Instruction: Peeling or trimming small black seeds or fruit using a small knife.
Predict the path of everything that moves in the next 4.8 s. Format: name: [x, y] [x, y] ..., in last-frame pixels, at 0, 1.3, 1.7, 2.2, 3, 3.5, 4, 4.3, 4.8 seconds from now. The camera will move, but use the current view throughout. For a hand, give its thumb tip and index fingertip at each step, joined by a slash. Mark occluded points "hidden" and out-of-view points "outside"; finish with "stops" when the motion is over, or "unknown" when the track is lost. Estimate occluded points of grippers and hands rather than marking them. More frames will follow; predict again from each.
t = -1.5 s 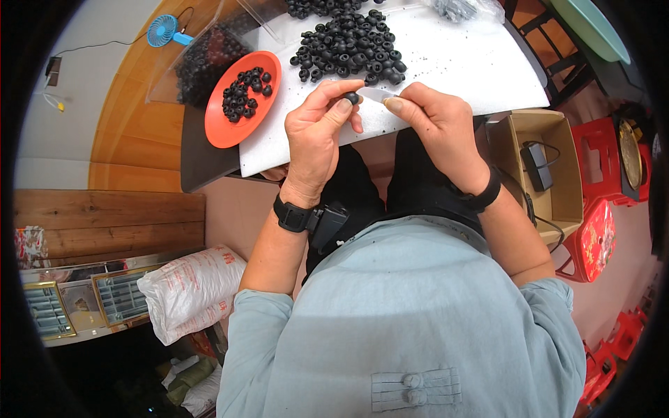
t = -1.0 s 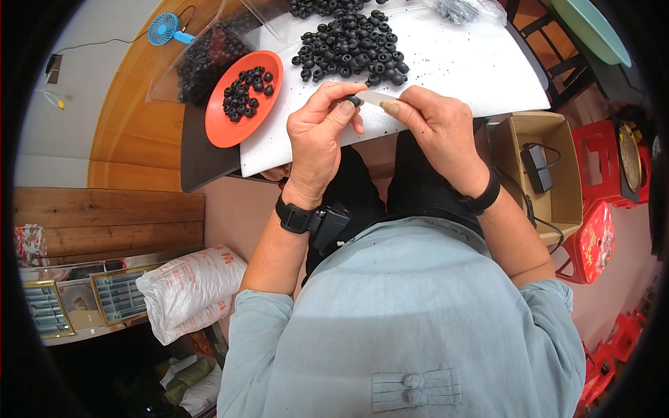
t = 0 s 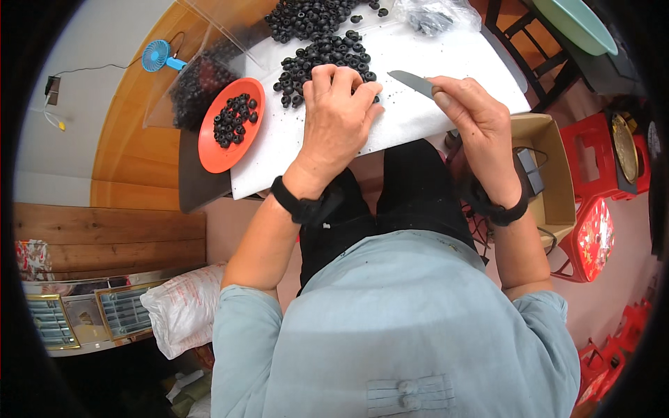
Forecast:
small knife: [420, 85] [401, 118] [372, 115] [360, 115] [359, 120] stops
left hand: [372, 106]/[378, 88] [331, 126]/[330, 114] [328, 121]/[334, 108] [326, 125]/[333, 106] [324, 127]/[337, 107] stops
right hand: [437, 98]/[431, 82] [423, 129]/[417, 119] [393, 123]/[394, 116] [376, 123]/[381, 118] [373, 122]/[381, 125] [374, 123]/[381, 126] [371, 127]/[383, 129] [372, 128]/[386, 130] [374, 122]/[387, 129]

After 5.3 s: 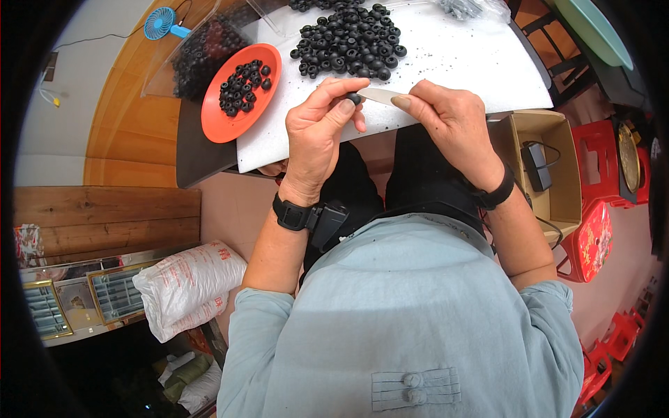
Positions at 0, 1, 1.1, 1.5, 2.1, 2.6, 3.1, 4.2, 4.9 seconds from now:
small knife: [386, 96] [385, 96] [382, 96] [409, 93] [424, 80] [415, 90] [406, 79] [370, 76] [376, 70]
small black bead: [353, 98] [355, 99] [353, 98] [274, 67] hidden hidden hidden hidden hidden
small black bead: hidden hidden hidden hidden hidden [350, 93] [352, 98] [329, 95] [346, 80]
left hand: [353, 103]/[364, 82] [355, 102]/[366, 81] [353, 101]/[365, 83] [273, 73]/[281, 54] [373, 77]/[379, 63] [345, 100]/[347, 87] [354, 105]/[350, 92] [330, 102]/[331, 89] [337, 82]/[351, 62]
right hand: [397, 100]/[412, 108] [397, 101]/[412, 108] [394, 101]/[412, 110] [420, 98]/[421, 111] [436, 85]/[424, 100] [430, 94]/[420, 111] [421, 85]/[425, 99] [385, 75]/[404, 78] [384, 73]/[411, 87]

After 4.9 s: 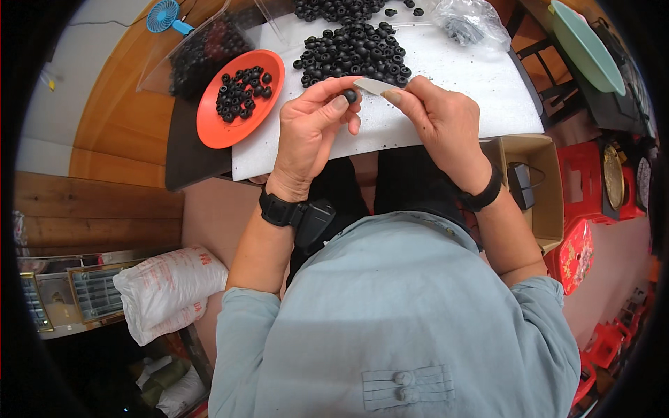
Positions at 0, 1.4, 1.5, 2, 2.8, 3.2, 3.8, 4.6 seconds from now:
small knife: [379, 89] [376, 100] [375, 100] [376, 101] [409, 84] [410, 87] [409, 87] [392, 93]
left hand: [341, 98]/[356, 79] [346, 104]/[361, 86] [346, 103]/[360, 86] [346, 102]/[360, 85] [341, 80]/[329, 76] [328, 94]/[322, 94] [327, 105]/[323, 98] [322, 105]/[323, 100]
right hand: [388, 93]/[410, 108] [384, 105]/[411, 115] [383, 105]/[411, 114] [385, 109]/[411, 115] [420, 93]/[416, 105] [420, 95]/[416, 105] [419, 96]/[414, 103] [424, 107]/[404, 86]

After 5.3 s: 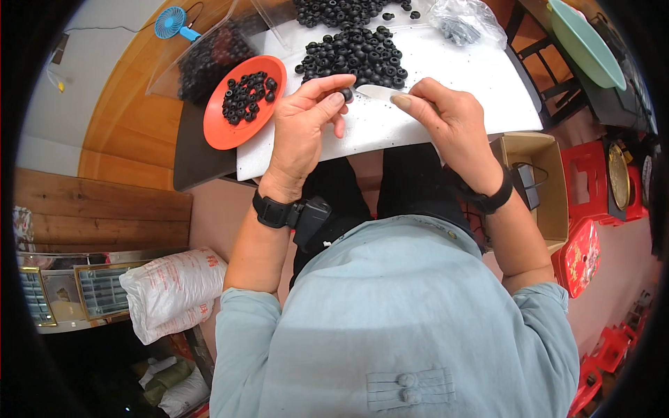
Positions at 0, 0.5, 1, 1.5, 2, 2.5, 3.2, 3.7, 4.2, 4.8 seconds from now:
small knife: [383, 94] [379, 93] [378, 96] [377, 100] [375, 103] [379, 99] [378, 101] [387, 96] [396, 94] [402, 98]
left hand: [340, 95]/[350, 81] [345, 100]/[360, 80] [343, 102]/[357, 83] [344, 103]/[358, 83] [347, 105]/[361, 88] [345, 103]/[357, 83] [348, 105]/[361, 86] [349, 105]/[361, 88] [248, 81]/[246, 58] outside

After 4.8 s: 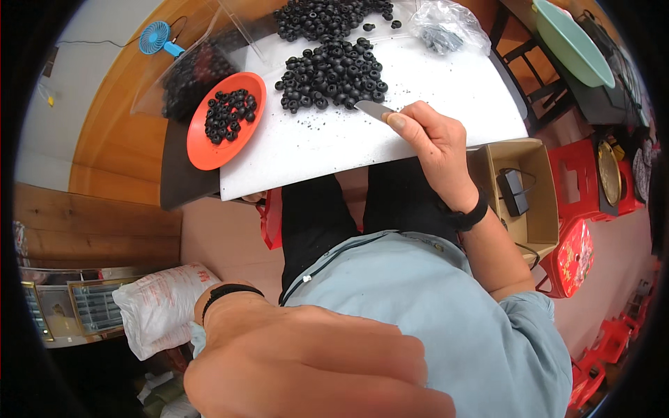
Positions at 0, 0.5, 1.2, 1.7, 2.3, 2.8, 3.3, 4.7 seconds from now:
small knife: [379, 112] [381, 107] [387, 105] [394, 106] [401, 105] [398, 106] [394, 106] [364, 111]
small black bead: hidden hidden [351, 112] [351, 112] [351, 112] [334, 118] [317, 123] [332, 115]
left hand: outside [345, 322]/[352, 311] [327, 120]/[333, 94] [109, 357]/[103, 353] [313, 187]/[323, 137] [350, 116]/[345, 110] [320, 129]/[322, 118] [325, 117]/[341, 97]
right hand: [392, 117]/[394, 125] [391, 115]/[395, 124] [396, 113]/[396, 123] [404, 113]/[396, 115] [410, 112]/[401, 116] [407, 114]/[398, 118] [404, 115]/[395, 117] [375, 117]/[394, 126]

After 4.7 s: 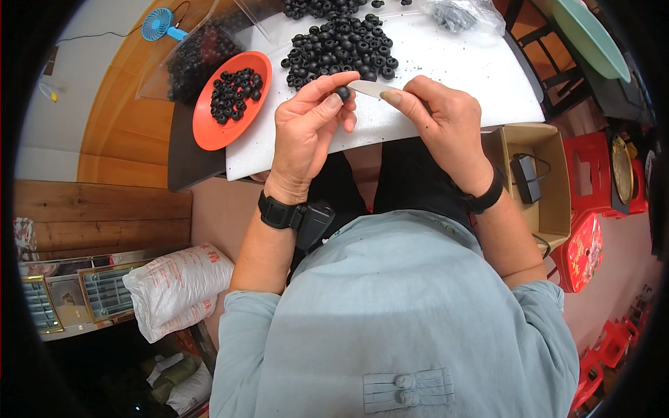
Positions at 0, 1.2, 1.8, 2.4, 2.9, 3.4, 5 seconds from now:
small knife: [375, 90] [374, 92] [384, 89] [378, 96] [377, 97] [375, 98] [406, 92]
left hand: [334, 95]/[351, 75] [340, 95]/[356, 77] [339, 96]/[355, 74] [340, 100]/[356, 81] [341, 100]/[357, 82] [340, 97]/[357, 83] [257, 87]/[248, 61]
right hand: [387, 96]/[407, 106] [385, 99]/[410, 110] [395, 96]/[410, 110] [388, 100]/[412, 113] [387, 102]/[413, 113] [386, 103]/[412, 114] [417, 96]/[418, 111]

